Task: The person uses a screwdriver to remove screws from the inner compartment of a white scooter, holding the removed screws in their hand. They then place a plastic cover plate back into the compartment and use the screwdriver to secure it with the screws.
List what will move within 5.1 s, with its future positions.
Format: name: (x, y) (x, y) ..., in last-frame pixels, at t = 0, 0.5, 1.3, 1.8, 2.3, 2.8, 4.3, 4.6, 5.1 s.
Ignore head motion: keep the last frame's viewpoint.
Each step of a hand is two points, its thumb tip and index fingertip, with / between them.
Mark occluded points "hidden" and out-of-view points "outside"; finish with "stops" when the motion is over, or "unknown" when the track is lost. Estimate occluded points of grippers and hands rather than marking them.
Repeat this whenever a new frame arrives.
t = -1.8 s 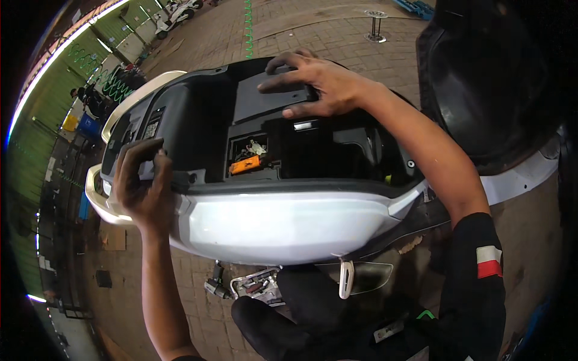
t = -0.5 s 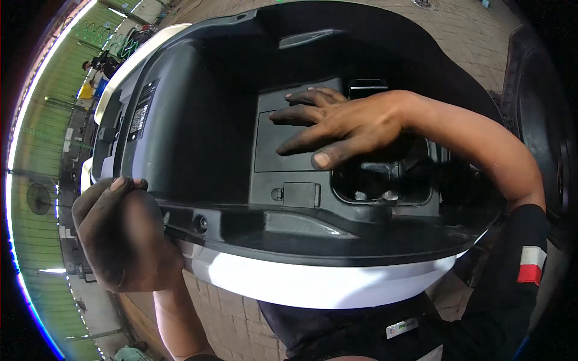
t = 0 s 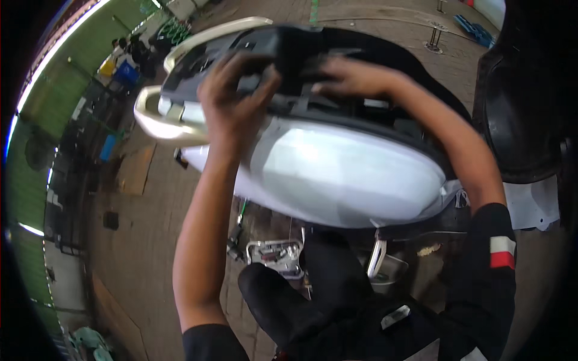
long screwdriver with green and black handle: hidden hidden (263, 284) (305, 244) (351, 268) (327, 252) outside (354, 17) (348, 25)
small metal screw: hidden hidden hidden hidden (261, 283) (271, 293) (355, 58) (355, 72) (352, 81)
left hand: (271, 70)/(267, 58) (145, 239)/(137, 189) (162, 311)/(162, 305) (220, 248)/(225, 243) (262, 289)/(252, 279) (278, 301)/(260, 295) (288, 68)/(282, 60) (293, 69)/(287, 60) (299, 68)/(291, 59)
right hand: (316, 91)/(304, 76) (246, 232)/(241, 225) (266, 283)/(266, 281) (327, 258)/(339, 226) (510, 236)/(439, 223) (443, 205)/(374, 191) unknown

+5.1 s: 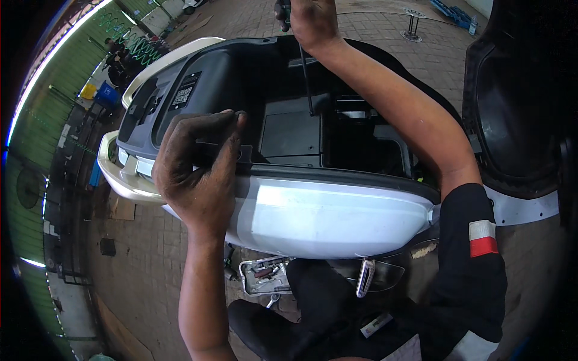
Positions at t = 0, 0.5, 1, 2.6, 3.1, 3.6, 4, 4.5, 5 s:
long screwdriver with green and black handle: (301, 47) (279, 43) (289, 33) hidden hidden hidden (303, 26) (295, 31) (289, 34)
left hand: (240, 126)/(227, 120) (245, 121)/(235, 116) (247, 119)/(237, 113) unknown

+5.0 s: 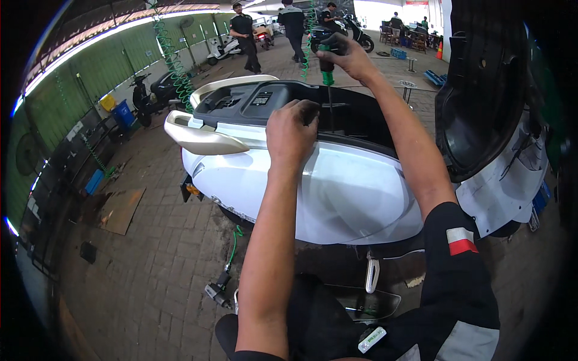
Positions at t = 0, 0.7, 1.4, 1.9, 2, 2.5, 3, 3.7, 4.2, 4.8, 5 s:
long screwdriver with green and black handle: (328, 84) (333, 84) (326, 86) (323, 88) (324, 87) (323, 90) (333, 86) (366, 33) (367, 34) (342, 31) (342, 25)
small metal screw: hidden hidden hidden hidden hidden hidden hidden (312, 100) (313, 106) (310, 114) (311, 110)
left hand: (317, 114)/(316, 106) (321, 113)/(319, 105) (315, 115)/(315, 108) (318, 116)/(317, 109) (318, 115)/(318, 107) (316, 110)/(312, 105) (318, 110)/(314, 105) (317, 107)/(309, 102) (317, 110)/(311, 106) (316, 119)/(304, 94) (316, 116)/(299, 87)
right hand: (325, 54)/(330, 45) (321, 56)/(326, 43) (307, 48)/(307, 50) (309, 50)/(306, 56) (310, 53)/(304, 57) (307, 60)/(320, 53) (325, 52)/(326, 48) (391, 2)/outside (385, 5)/outside outside outside

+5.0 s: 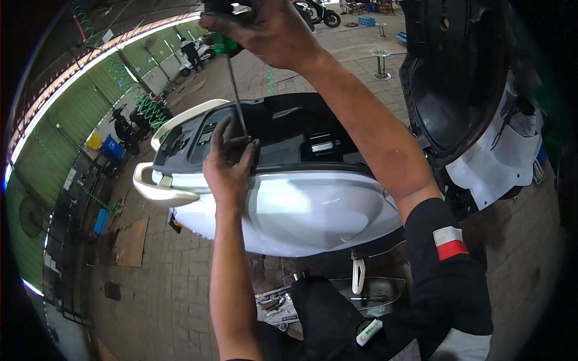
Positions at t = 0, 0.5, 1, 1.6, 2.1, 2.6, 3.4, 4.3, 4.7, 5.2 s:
long screwdriver with green and black handle: (228, 56) (262, 82) (272, 93) (269, 106) (273, 113) (269, 117) (271, 112) (281, 111) (267, 117) (274, 111)
small metal screw: (247, 140) (290, 140) (303, 143) (303, 151) (303, 143) hidden hidden hidden hidden hidden
left hand: (255, 144)/(230, 120) (236, 137)/(196, 120) (239, 136)/(217, 122) (240, 138)/(220, 122) (241, 137)/(222, 120) (250, 139)/(233, 120) (257, 133)/(239, 118) stops
right hand: (207, 20)/outside (247, 55)/(243, 27) (260, 74)/(248, 43) (256, 89)/(245, 58) (257, 90)/(244, 69) (241, 73)/(237, 57) (251, 79)/(255, 65) (262, 76)/(264, 61) (250, 86)/(254, 69) (250, 82)/(257, 65)

